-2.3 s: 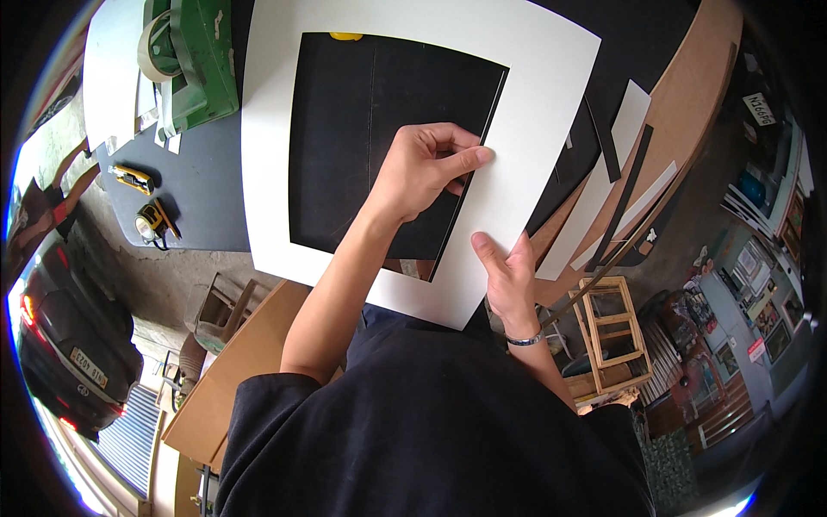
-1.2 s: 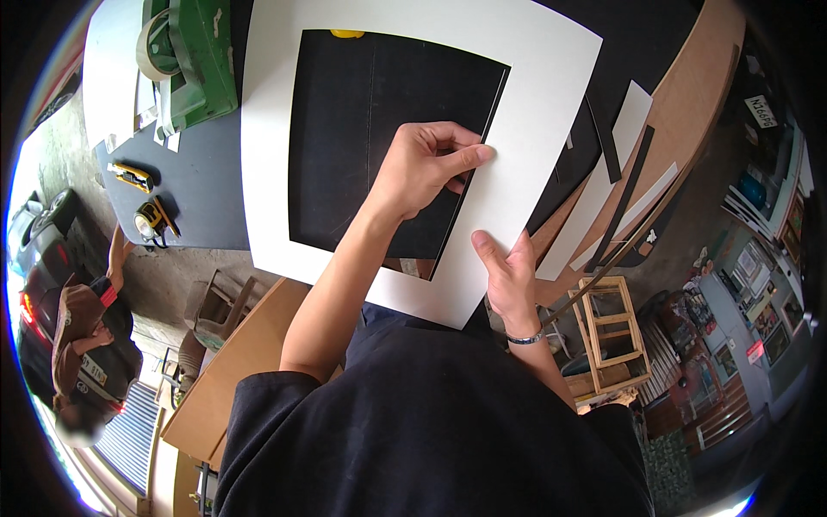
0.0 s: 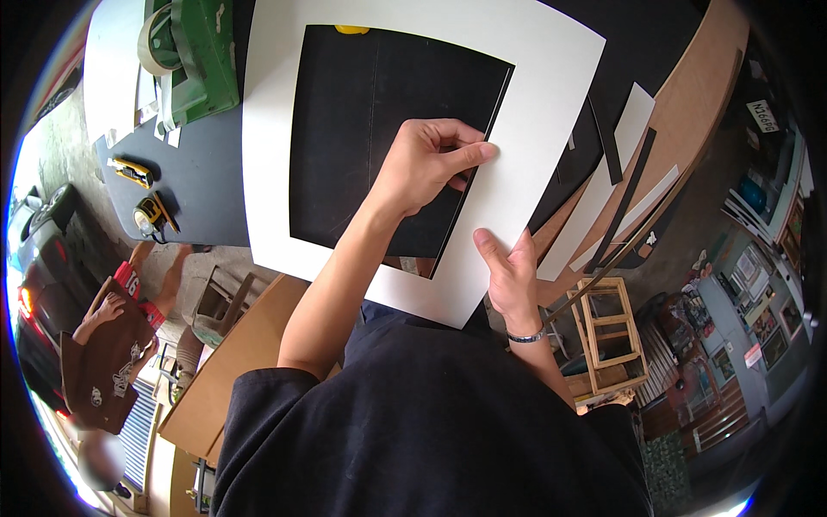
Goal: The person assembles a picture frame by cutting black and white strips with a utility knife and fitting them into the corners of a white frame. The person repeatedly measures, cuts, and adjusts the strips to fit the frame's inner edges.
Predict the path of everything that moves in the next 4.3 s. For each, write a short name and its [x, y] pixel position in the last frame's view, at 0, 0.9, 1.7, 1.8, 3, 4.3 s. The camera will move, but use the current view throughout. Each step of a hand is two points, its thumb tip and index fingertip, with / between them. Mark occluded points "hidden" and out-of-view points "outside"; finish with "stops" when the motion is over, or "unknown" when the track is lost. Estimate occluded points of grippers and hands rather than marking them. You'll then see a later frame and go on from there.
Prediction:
white mat board frame: [513, 181] [514, 184] [513, 188] [513, 190] [512, 188] [516, 162]
left hand: [493, 147]/[488, 150] [496, 148]/[490, 154] [495, 153]/[487, 158] [494, 153]/[486, 159] [491, 146]/[485, 152] [460, 245]/[453, 237]
right hand: [482, 229]/[485, 209] [483, 231]/[487, 209] [495, 228]/[495, 207] [505, 222]/[503, 200] [516, 151]/[506, 134] [493, 207]/[487, 201]

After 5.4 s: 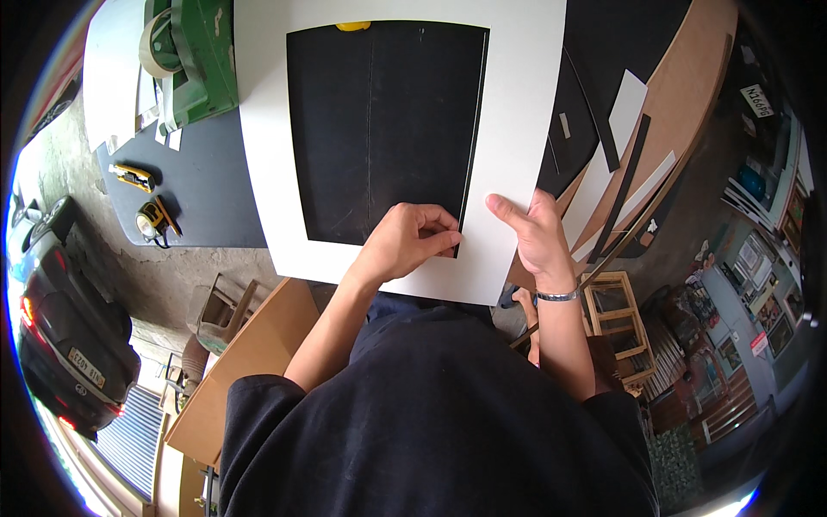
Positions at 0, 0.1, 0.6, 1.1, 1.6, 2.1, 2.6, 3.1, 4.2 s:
white mat board frame: [512, 153] [511, 153] [510, 154] [513, 157] [495, 154] [491, 152] [502, 171] [511, 182] [509, 176]
black strip with tape tabs: [560, 121] [560, 121] [560, 121] [560, 121] [560, 121] [560, 121] [595, 111] [585, 100] [585, 95]
left hand: [460, 237]/[455, 235] [462, 238]/[455, 236] [463, 237]/[456, 239] [460, 243]/[451, 243] [450, 245]/[441, 241] [493, 82]/[480, 80] [505, 94]/[499, 95] [509, 97]/[500, 83] [505, 94]/[502, 83]
right hand: [491, 195]/[486, 190] [492, 195]/[486, 189] [490, 205]/[484, 198] [478, 230]/[473, 216] [465, 244]/[457, 235] [554, 175]/[568, 169] [596, 152]/[596, 144] [606, 111]/[591, 101] [606, 102]/[590, 92]

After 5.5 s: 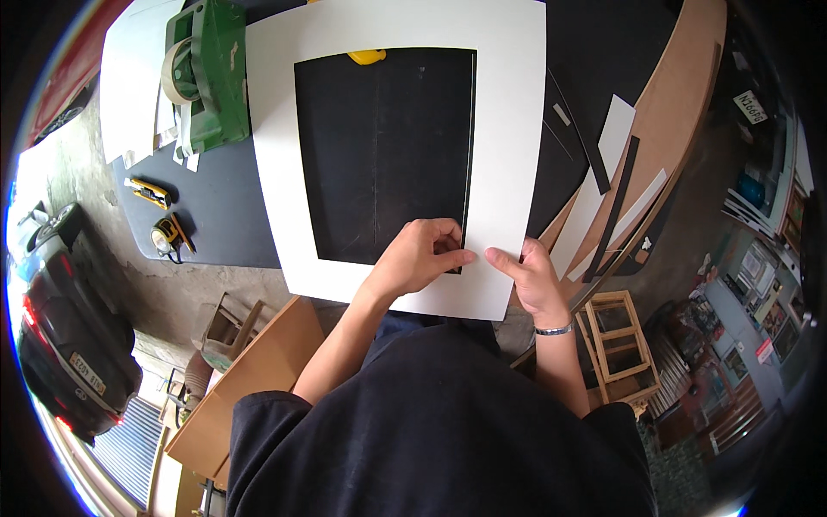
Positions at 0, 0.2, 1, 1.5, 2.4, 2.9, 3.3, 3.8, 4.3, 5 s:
white mat board frame: [504, 168] [507, 162] [466, 101] [476, 212] [466, 199] stops
black strip with tape tabs: [553, 114] [553, 114] hidden hidden [539, 95] [560, 240] [516, 243] [488, 192] [485, 200] [427, 239]
left hand: [472, 254]/[459, 254] [473, 252]/[462, 246] [357, 327]/[358, 321] [375, 329]/[380, 324] [404, 342]/[403, 331] [534, 252]/[533, 191] [499, 255]/[488, 238] [351, 177]/[441, 173] [440, 204]/[446, 191] [402, 196]/[405, 193]
right hand: [489, 248]/[482, 242] [493, 240]/[487, 231] [617, 220]/[614, 189] [531, 58]/[524, 46] [575, 155]/[582, 151] [576, 207]/[587, 177] [552, 191]/[555, 172] [582, 187]/[579, 177] [548, 221]/[541, 220] [455, 294]/[458, 295]

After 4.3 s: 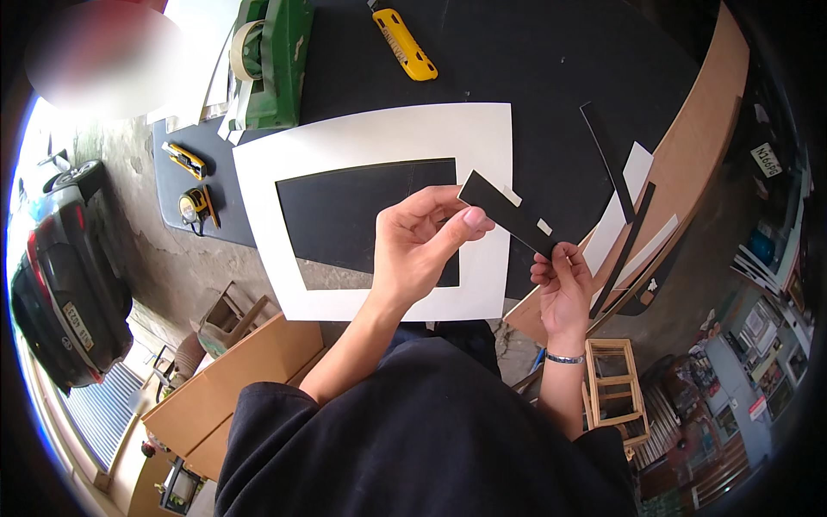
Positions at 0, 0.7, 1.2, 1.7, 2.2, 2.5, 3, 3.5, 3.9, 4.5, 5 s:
black strip with tape tabs: [509, 217] [451, 251] [461, 250] [467, 256] [475, 238] [473, 250] [490, 239] [578, 213] [560, 227] [533, 228] [525, 226]
black mat strip: [611, 159] [611, 159] [611, 159] [611, 159] [616, 165] [621, 152] [622, 135] stops
narrow black mat strip: [627, 249] [627, 249] [627, 249] [627, 249] [627, 249] [627, 249] [630, 242] [660, 225] stops
long brass ruler: [636, 287] [636, 287] [636, 287] [636, 287] [636, 287] [636, 287] [636, 287] [636, 287] [659, 293] [651, 296] [606, 259]
left hand: [471, 211]/[477, 202] [433, 206]/[435, 205] [446, 206]/[447, 205] [460, 222]/[457, 217] [505, 237]/[512, 227] [518, 255]/[523, 246] [551, 255]/[550, 249] [607, 226]/[605, 218] [596, 237]/[592, 228] [576, 249]/[585, 243] [573, 246]/[580, 240]
right hand: [563, 249]/[557, 247] [466, 310]/[468, 312] [468, 309]/[470, 314] [462, 312]/[463, 314] [622, 214]/[633, 210] [618, 202]/[624, 205] [614, 284]/[621, 287] [628, 264]/[626, 267] [585, 332]/[592, 335] [553, 349]/[550, 360] [501, 351]/[503, 358]

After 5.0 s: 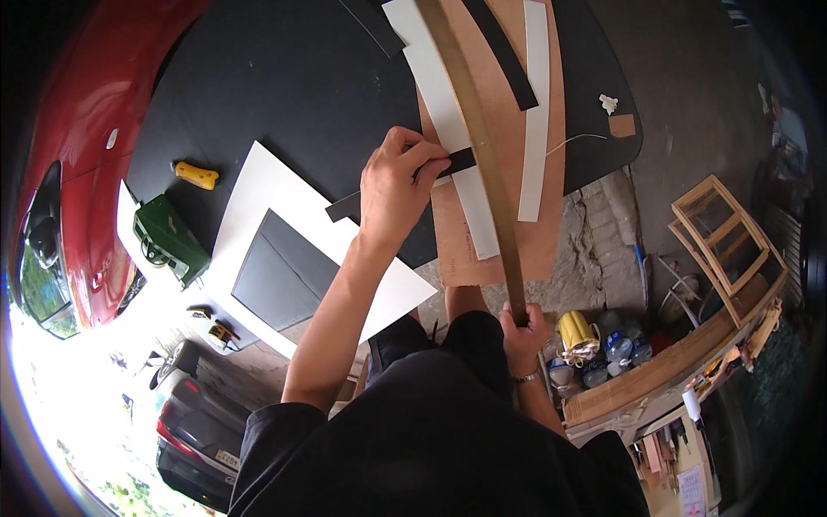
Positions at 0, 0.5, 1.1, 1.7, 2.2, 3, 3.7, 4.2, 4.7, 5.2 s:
black strip with tape tabs: [401, 182] [401, 182] [428, 172] stops
long brass ruler: [483, 142] [464, 150] [451, 130] [455, 137] [455, 137] [477, 155] [477, 153] [477, 155] [476, 158] [477, 184]
yellow utility knife: [195, 174] [195, 174] [192, 182] [382, 194] [538, 266] [498, 286] [499, 284] [501, 284] [501, 283] [515, 183]
left hand: [441, 162]/[440, 151] [442, 163]/[442, 153] [199, 163]/[193, 180] [372, 208]/[384, 202] [463, 178]/[449, 113] [472, 162]/[453, 88] [468, 158]/[451, 86] [471, 159]/[453, 86] [470, 157]/[453, 84] [466, 151]/[446, 70]
right hand: [506, 307]/[515, 313] [501, 300]/[512, 306] [502, 300]/[514, 303] [515, 297]/[526, 293] [522, 266]/[538, 236] [486, 296]/[506, 245] [487, 294]/[506, 245] [493, 287]/[507, 244] [490, 283]/[507, 243] [511, 195]/[513, 171]

